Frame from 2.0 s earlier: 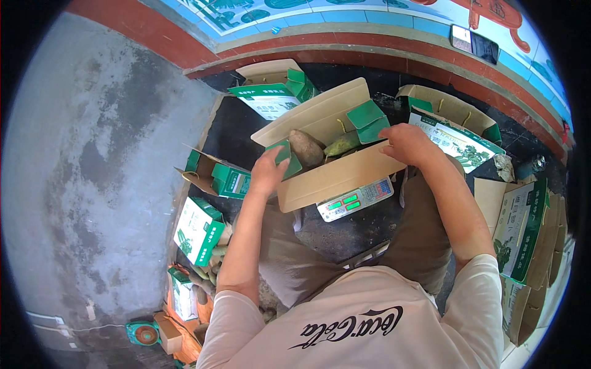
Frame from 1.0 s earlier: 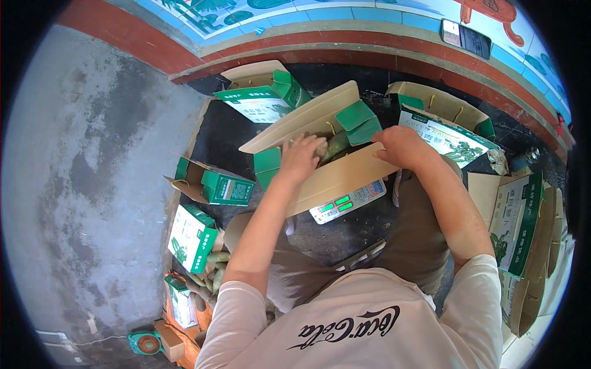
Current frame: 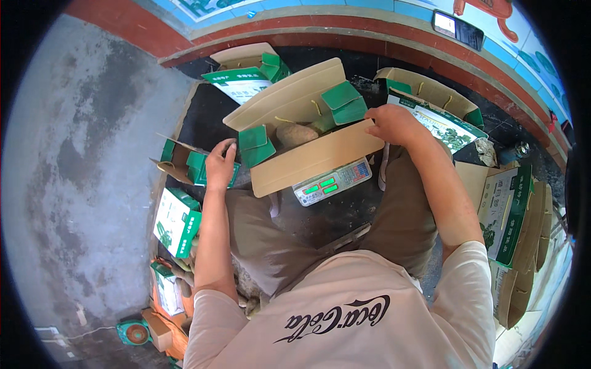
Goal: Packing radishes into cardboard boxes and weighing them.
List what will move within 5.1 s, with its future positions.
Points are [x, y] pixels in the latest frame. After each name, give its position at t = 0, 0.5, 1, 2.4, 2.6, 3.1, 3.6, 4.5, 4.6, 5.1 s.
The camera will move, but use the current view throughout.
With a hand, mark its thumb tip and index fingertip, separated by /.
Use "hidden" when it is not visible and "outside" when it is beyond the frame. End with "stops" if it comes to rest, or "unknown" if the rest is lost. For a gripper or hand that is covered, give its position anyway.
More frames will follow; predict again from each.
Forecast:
green and white cardboard radish box: [303, 131] [303, 131] [303, 131] [303, 131] [303, 131] [303, 131] [297, 123] [356, 142] [387, 157] [469, 271]
left hand: [236, 146]/[236, 140] [232, 144]/[232, 139] [234, 145]/[234, 140] [239, 140]/[238, 137] [240, 143]/[239, 139] [283, 183]/[281, 160] [264, 167]/[265, 158] [310, 162]/[304, 160] [342, 172]/[337, 168] [440, 271]/[439, 265]
right hand: [372, 130]/[371, 118] [370, 126]/[370, 114] [369, 123]/[369, 111] [426, 103]/[427, 96] [449, 133]/[449, 132] [417, 141]/[418, 135] [308, 82]/[302, 68] [405, 126]/[410, 124] [437, 150]/[444, 150] [501, 283]/[503, 288]

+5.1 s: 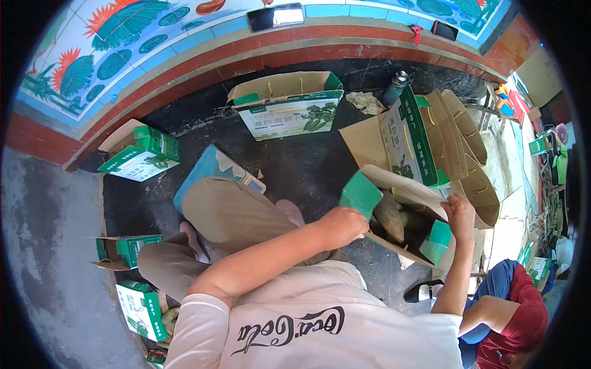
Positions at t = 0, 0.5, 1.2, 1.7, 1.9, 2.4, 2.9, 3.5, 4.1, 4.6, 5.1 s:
green and white cardboard radish box: [402, 217] [404, 232] [404, 232] [404, 232] [404, 232] [404, 232] [404, 232] [404, 232] hidden hidden hidden
green and white cardboard radish box: [413, 140] [413, 140] [424, 128] [212, 70] [155, 133] [158, 195] [163, 198] [161, 194] [160, 200] [164, 201] [163, 205]
left hand: [361, 236]/[357, 231] [219, 179]/[223, 174] [140, 200]/[145, 195] [131, 209]/[139, 205] [120, 226]/[126, 217] [114, 240]/[116, 232] [123, 224]/[126, 221] [121, 224]/[123, 218] [191, 288]/[191, 289] [264, 308]/[256, 309] [247, 299]/[236, 292]
right hand: [445, 205]/[451, 207] [434, 160]/[440, 153] [486, 137]/[492, 135] outside [174, 40]/[166, 33] [199, 158]/[191, 158] [209, 164]/[200, 159] [205, 184]/[195, 180] [204, 177]/[198, 180] [202, 174]/[198, 178] [199, 175]/[195, 179]

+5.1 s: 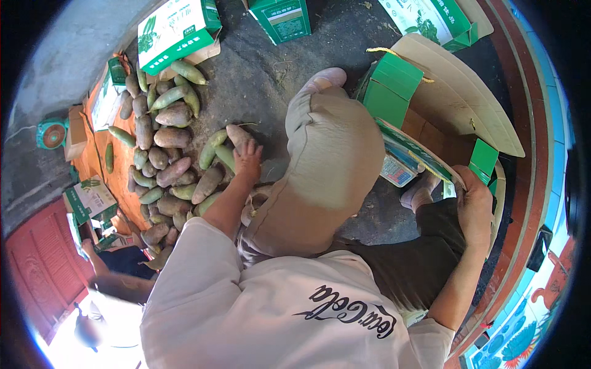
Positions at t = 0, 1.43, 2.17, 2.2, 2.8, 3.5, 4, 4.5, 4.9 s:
green and white cardboard radish box: [434, 120] [438, 125] [448, 129] [447, 125] [449, 125] [447, 121] [440, 116] [434, 117] [436, 115]
curved green radish: [226, 157] [212, 144] [353, 27] [368, 39] [436, 116] [404, 115] stops
tapered reddish-brown radish: [240, 138] [241, 143] [241, 143] [241, 143] [241, 143] [241, 143] [241, 143] [242, 147] [249, 149]
left hand: [258, 165]/[261, 147] [216, 149]/[220, 161] [274, 28]/[297, 71] [311, 28]/[325, 75] [444, 115]/[432, 123] [247, 77]/[248, 72] [237, 162]/[233, 152] [245, 159]/[236, 142] [242, 144]/[243, 126]
right hand: [462, 183]/[457, 172] [452, 176]/[449, 170] [441, 162]/[437, 159] [441, 160]/[437, 157] [441, 160]/[435, 156] [440, 165]/[437, 159] [450, 171]/[446, 163] [455, 173]/[454, 161] [455, 176]/[454, 161]

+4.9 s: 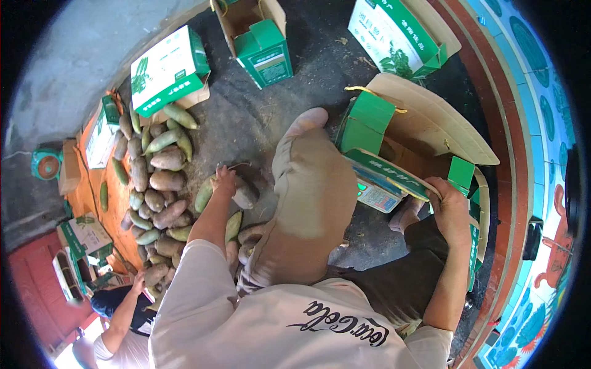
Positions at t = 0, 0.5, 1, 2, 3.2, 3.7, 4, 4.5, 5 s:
green and white cardboard radish box: [411, 143] [411, 143] [415, 147] [422, 147] [423, 151] [422, 149] [417, 146] [420, 150] [412, 144]
tapered reddish-brown radish: [242, 192] [239, 183] [280, 173] [408, 147] stops
left hand: [234, 187]/[233, 169] [227, 204]/[226, 190] [214, 202]/[212, 199] [403, 154]/[388, 128] [235, 148]/[238, 145] [231, 189]/[230, 182] [235, 202]/[234, 195] [247, 221]/[245, 214] [256, 229]/[253, 222]
right hand: [435, 195]/[432, 182] [430, 194]/[429, 184] [419, 187]/[417, 181] [408, 187]/[403, 181] [415, 186]/[412, 182] [417, 188]/[415, 184] [419, 187]/[418, 185] [423, 189]/[422, 186] [427, 191]/[426, 183]

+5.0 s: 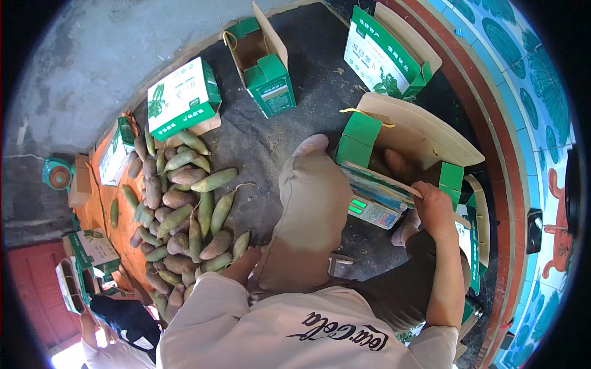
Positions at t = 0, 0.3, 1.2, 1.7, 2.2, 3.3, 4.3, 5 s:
green and white cardboard radish box: [402, 157] [403, 158] [408, 161] [406, 158] [409, 159] [414, 161] [408, 159] [404, 159]
short brown radish: hidden hidden hidden hidden [221, 172] [381, 164] hidden hidden
left hand: [264, 251]/[261, 245] [271, 253]/[267, 247] [261, 253]/[257, 245] [252, 234]/[244, 217] [230, 184]/[211, 165] [392, 165]/[394, 127] [243, 224]/[236, 219] [251, 257]/[241, 243]
right hand: [420, 198]/[417, 191] [419, 198]/[418, 191] [415, 198]/[416, 195] [413, 197]/[412, 195] [410, 196]/[407, 193] [399, 194]/[396, 190] [412, 197]/[410, 194] [419, 195]/[417, 189]

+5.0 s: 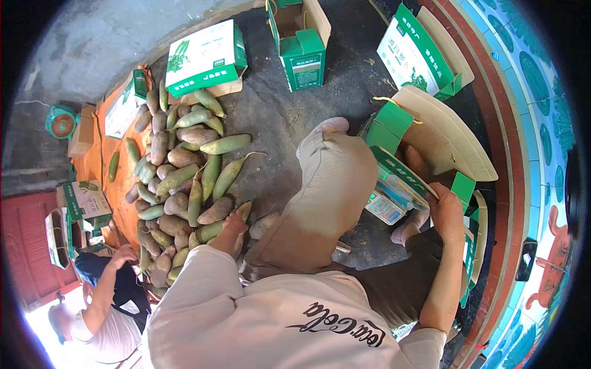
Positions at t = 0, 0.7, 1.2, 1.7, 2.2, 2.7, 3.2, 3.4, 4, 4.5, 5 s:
large purplish-brown radish: [265, 225] hidden hidden [224, 204] [217, 139] [366, 96] [386, 146] [386, 146] [386, 146] hidden hidden
left hand: [247, 228]/[240, 212] [238, 243]/[235, 230] [238, 223]/[236, 219] [240, 209]/[232, 201] [231, 153]/[211, 138] [383, 106]/[369, 76] [422, 141]/[435, 113] [380, 102]/[383, 75] [233, 188]/[227, 178] [232, 219]/[229, 202] [218, 220]/[211, 203]
right hand: [433, 195]/[432, 189] [427, 197]/[428, 192] [424, 196]/[425, 193] [423, 195]/[421, 193] [418, 192]/[417, 189] [415, 192]/[412, 188] [413, 192]/[411, 187] [415, 193]/[413, 189] [420, 194]/[418, 192] [424, 195]/[423, 192] [424, 193]/[425, 191]

